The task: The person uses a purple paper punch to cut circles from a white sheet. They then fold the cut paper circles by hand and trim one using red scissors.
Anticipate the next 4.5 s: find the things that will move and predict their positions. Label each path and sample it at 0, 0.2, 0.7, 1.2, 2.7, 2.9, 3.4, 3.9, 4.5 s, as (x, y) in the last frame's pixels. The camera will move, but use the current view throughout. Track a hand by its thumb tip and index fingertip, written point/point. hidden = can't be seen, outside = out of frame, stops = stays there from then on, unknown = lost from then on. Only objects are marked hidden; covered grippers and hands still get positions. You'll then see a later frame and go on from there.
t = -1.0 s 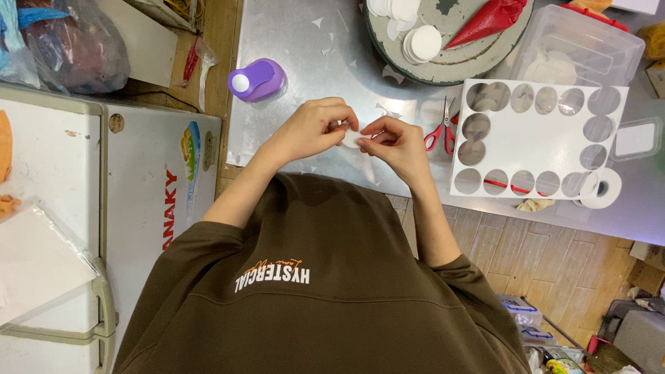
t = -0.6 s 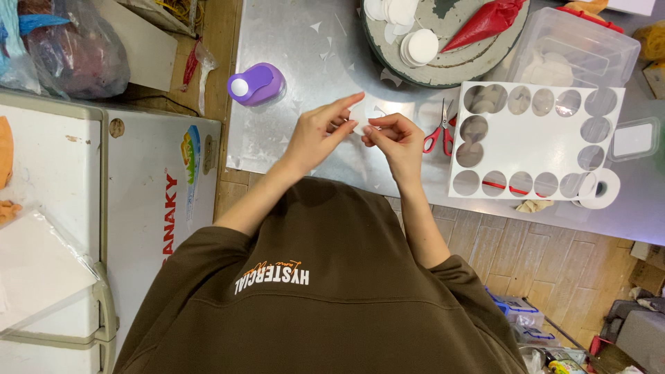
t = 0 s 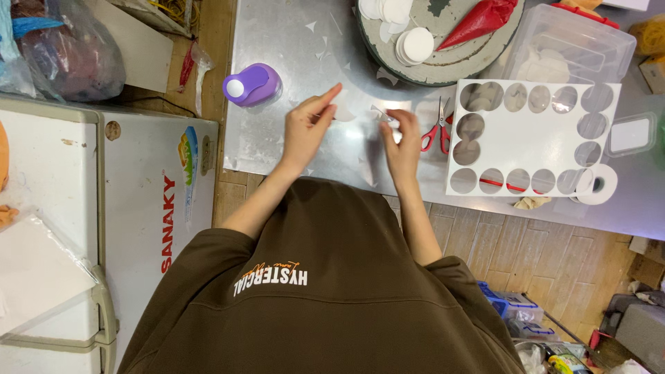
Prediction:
white paper circle piece: (341, 113) (329, 113) (326, 90) (334, 88) (338, 102) (338, 104) (348, 66) (361, 15) (362, 8)
red-handled scissors: (439, 128) (435, 125) (407, 151) (342, 137) (341, 135) (343, 137) (385, 149) (399, 146) (418, 137)
left hand: (335, 108)/(339, 84) (322, 104)/(326, 80) (317, 94)/(316, 83) (320, 93)/(321, 78) (326, 104)/(327, 94) (326, 106)/(327, 95) (340, 64)/(340, 56) (363, 8)/(357, 6) (293, 158)/(290, 154)
right hand: (386, 127)/(393, 115) (415, 137)/(438, 123) (405, 161)/(413, 151) (340, 152)/(338, 127) (334, 146)/(334, 125) (335, 147)/(335, 129) (383, 162)/(396, 139) (398, 160)/(412, 142) (406, 172)/(415, 154)

